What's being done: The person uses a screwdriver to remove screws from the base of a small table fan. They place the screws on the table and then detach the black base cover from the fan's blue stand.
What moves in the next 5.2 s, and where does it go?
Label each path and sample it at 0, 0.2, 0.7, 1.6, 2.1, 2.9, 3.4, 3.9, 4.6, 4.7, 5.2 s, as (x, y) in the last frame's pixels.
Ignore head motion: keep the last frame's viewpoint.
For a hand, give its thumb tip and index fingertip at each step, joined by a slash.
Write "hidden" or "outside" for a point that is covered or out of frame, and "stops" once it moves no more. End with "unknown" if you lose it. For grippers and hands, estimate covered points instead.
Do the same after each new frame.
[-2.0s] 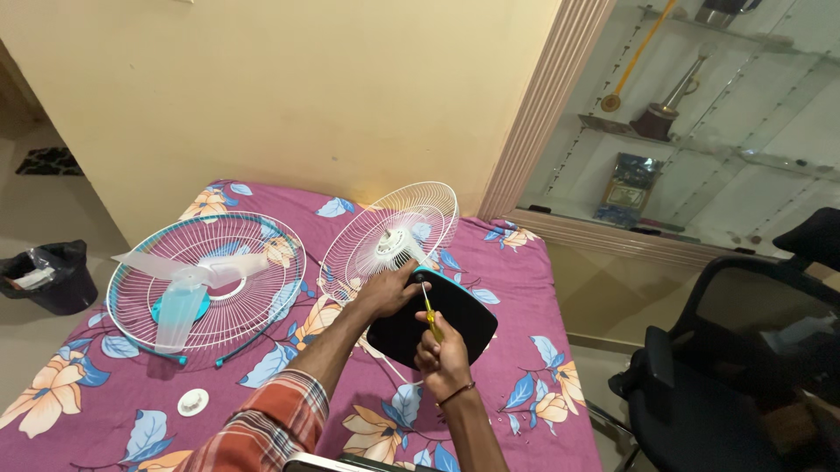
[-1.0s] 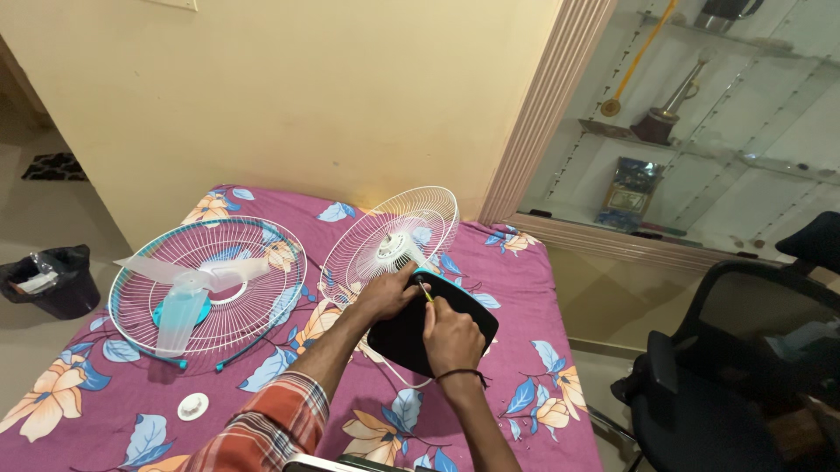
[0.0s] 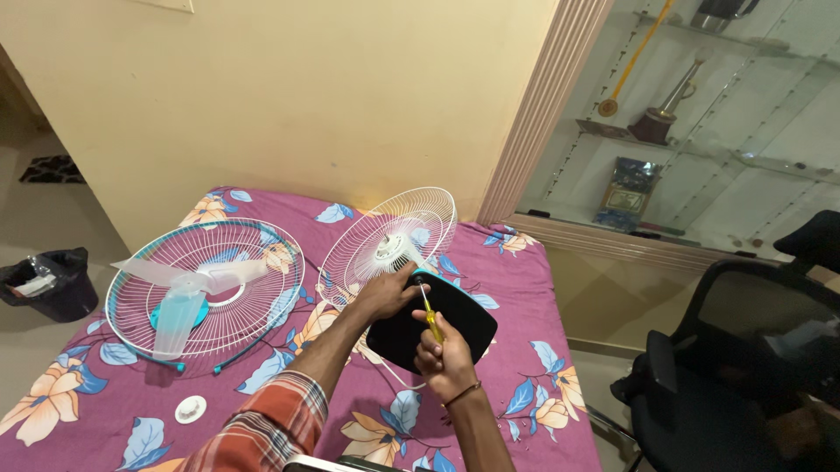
yellow screwdriver: (430, 316) (429, 316) (431, 316) (432, 299) (426, 290) (434, 311) (426, 306) stops
right hand: (440, 315)/(417, 317) (437, 313)/(416, 313) (439, 313)/(419, 314) (439, 300)/(436, 307) (432, 303)/(434, 293) (443, 310)/(428, 312) (432, 310)/(419, 308) stops

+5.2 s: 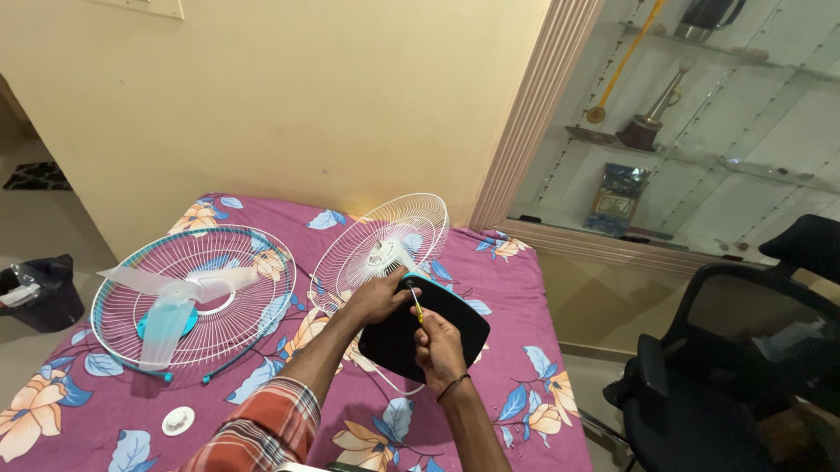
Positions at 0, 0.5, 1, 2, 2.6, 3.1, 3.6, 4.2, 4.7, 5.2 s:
left hand: (419, 292)/(407, 277) (419, 292)/(406, 277) (418, 291)/(404, 277) (418, 292)/(403, 277) (419, 293)/(405, 279) (420, 293)/(406, 279) (419, 292)/(406, 278) (418, 292)/(406, 277) (417, 307)/(403, 279) (411, 313)/(402, 280)
right hand: (425, 313)/(411, 311) (424, 313)/(409, 312) (429, 306)/(416, 310) (421, 312)/(424, 298) (429, 310)/(410, 308) (428, 312)/(411, 310) (428, 310)/(409, 309) (428, 310)/(411, 307) (423, 309)/(424, 305) (426, 318)/(425, 300)

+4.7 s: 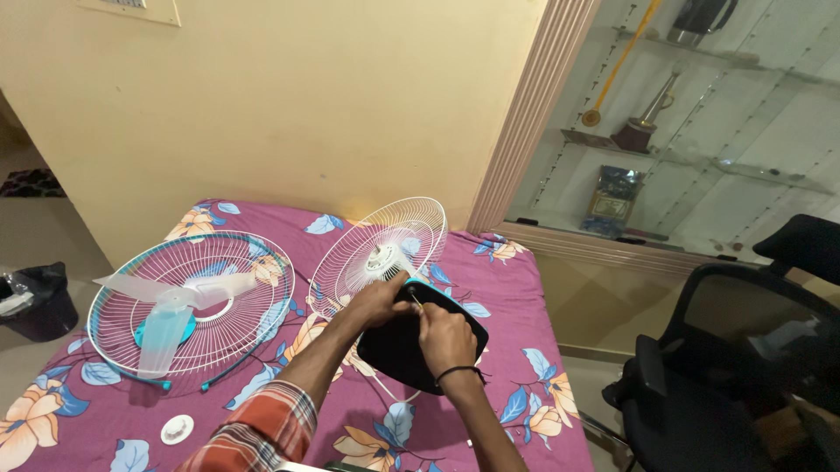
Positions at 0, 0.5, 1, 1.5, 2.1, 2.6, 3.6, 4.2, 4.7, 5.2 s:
blue and white table fan with black base: (408, 278) (407, 277) (407, 275) (409, 275) (407, 274) (408, 275) (406, 276) (405, 283) (412, 313) (414, 320)
yellow screwdriver: (419, 304) (416, 301) (420, 318) (420, 314) (416, 314) (416, 316) (412, 300) (468, 340) (487, 422) (464, 461)
left hand: (417, 310)/(403, 283) (412, 316)/(402, 284) (411, 311)/(404, 281) (416, 313)/(402, 283) (410, 311)/(402, 283) (412, 312)/(400, 284) (412, 315)/(401, 284) (408, 315)/(398, 278) (404, 356)/(397, 316) (402, 373)/(400, 335)
right hand: (423, 313)/(425, 309) (426, 322)/(425, 304) (432, 319)/(414, 314) (431, 314)/(413, 312) (428, 316)/(410, 313) (428, 314)/(411, 312) (421, 317)/(425, 300) (469, 345)/(474, 338) (479, 427)/(484, 418) (460, 461)/(465, 453)

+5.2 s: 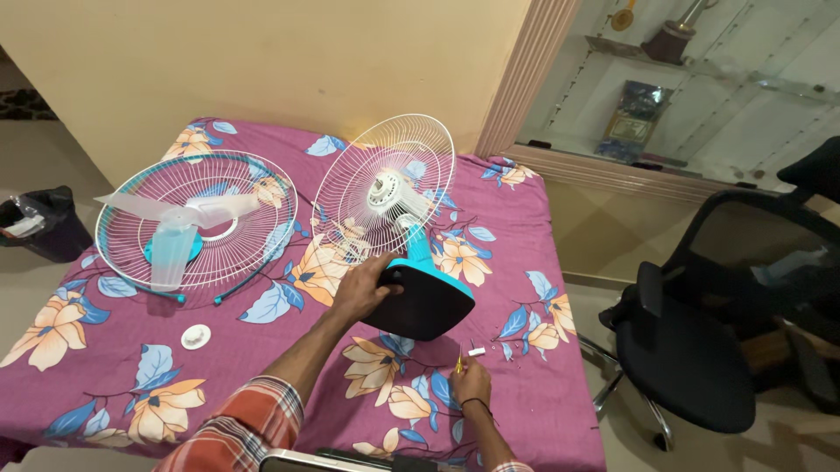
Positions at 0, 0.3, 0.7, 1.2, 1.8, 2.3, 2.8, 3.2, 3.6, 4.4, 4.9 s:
blue and white table fan with black base: (412, 239) (412, 236) (409, 229) (402, 214) (403, 210) (408, 224) (416, 233) (413, 233) stops
small black rubber foot: (396, 274) (396, 274) (396, 274) (380, 226) (386, 224) (408, 256) (423, 276) (428, 271) (431, 260) (442, 257) (454, 256)
small metal screw: hidden hidden hidden hidden hidden (419, 259) (424, 258) (428, 257) (432, 256) (436, 257) (448, 255)
left hand: (401, 289)/(398, 253) (399, 286)/(398, 252) (398, 272)/(390, 234) (388, 249)/(386, 213) (394, 250)/(387, 218) (391, 282)/(392, 250) (388, 307)/(387, 279) (384, 296)/(374, 268) (410, 264)/(414, 252) (439, 261)/(440, 252) (447, 260)/(446, 255)
right hand: (456, 367)/(461, 361) (461, 358)/(466, 353) (425, 274)/(429, 267) (389, 240)/(393, 227) (394, 233)/(397, 227) (411, 256)/(413, 253) (427, 277)/(426, 267) (432, 273)/(433, 265) (436, 260)/(436, 257) (451, 261)/(446, 257) (456, 261)/(456, 255)

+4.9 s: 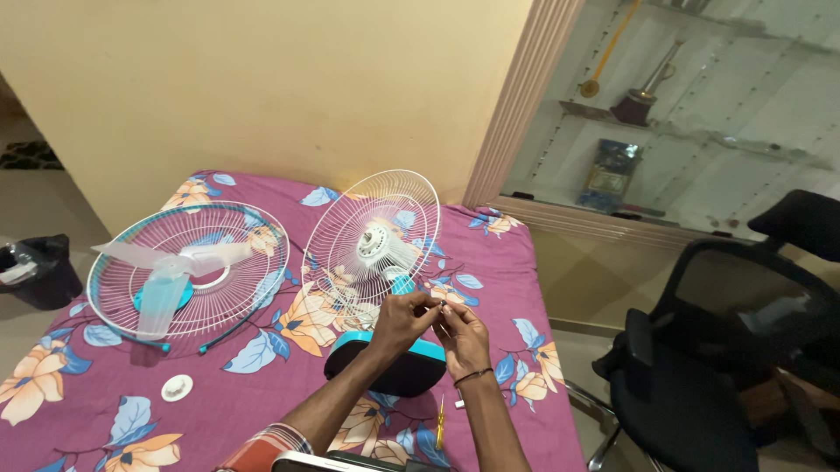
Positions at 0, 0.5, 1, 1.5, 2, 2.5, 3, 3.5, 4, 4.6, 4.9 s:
small black rubber foot: (444, 305) (481, 339) (497, 398) (529, 406) (532, 380) (521, 368) (512, 360) stops
small metal screw: (438, 304) (427, 287) (459, 337) (507, 366) (508, 358) (489, 364) hidden hidden hidden hidden hidden
left hand: (437, 309)/(436, 304) (435, 304)/(434, 306) (460, 340)/(462, 351) (495, 368)/(506, 363) (508, 358)/(509, 354) (485, 370)/(490, 362) (501, 359)/(497, 354) (497, 357)/(496, 356) (490, 357)/(488, 349) (504, 316)/(505, 311) (456, 301)/(457, 294)
right hand: (447, 310)/(447, 304) (491, 343)/(490, 339) (506, 399)/(509, 399) (525, 415)/(530, 406) (525, 388)/(526, 382) (516, 373)/(516, 367) (527, 374)/(522, 365) (532, 387)/(526, 381) (524, 385)/(517, 379) (495, 370)/(487, 364) (479, 352)/(473, 348)

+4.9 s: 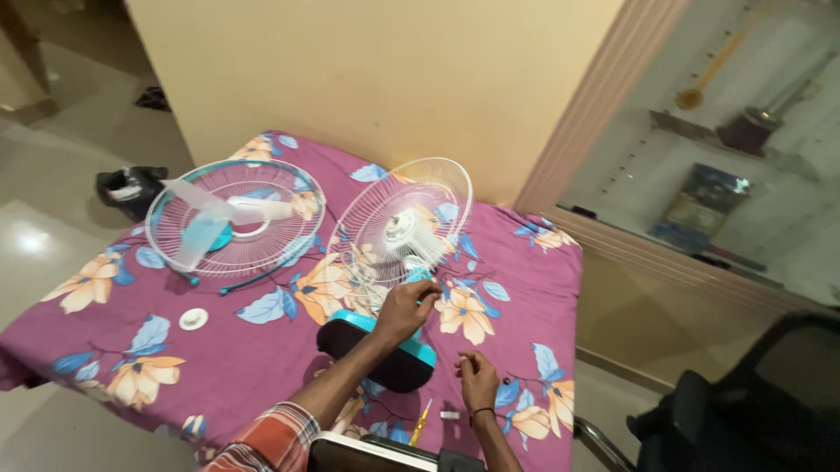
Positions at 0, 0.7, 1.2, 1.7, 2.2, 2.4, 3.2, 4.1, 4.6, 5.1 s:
blue and white table fan with black base: (415, 273) (415, 271) (412, 268) (403, 266) (410, 254) (421, 249) (426, 279) (412, 275) (416, 279) (414, 262)
yellow screwdriver: (421, 423) (421, 423) (421, 423) (421, 423) (421, 423) (421, 423) (421, 423) (410, 411) (438, 395) (412, 326)
left hand: (436, 295)/(440, 288) (329, 336)/(335, 302) (343, 340)/(343, 318) (328, 312)/(331, 291) (346, 266)/(345, 240) (359, 256)/(362, 233) (367, 303)/(376, 286) (348, 329)/(355, 299) (355, 326)/(361, 309) (363, 279)/(366, 266)
right hand: (464, 357)/(460, 352) (395, 345)/(423, 328) (409, 352)/(424, 329) (399, 346)/(417, 330) (427, 321)/(439, 318) (436, 323)/(441, 321) (438, 373)/(440, 370) (409, 424)/(421, 417) (438, 403)/(442, 401) (418, 341)/(432, 328)

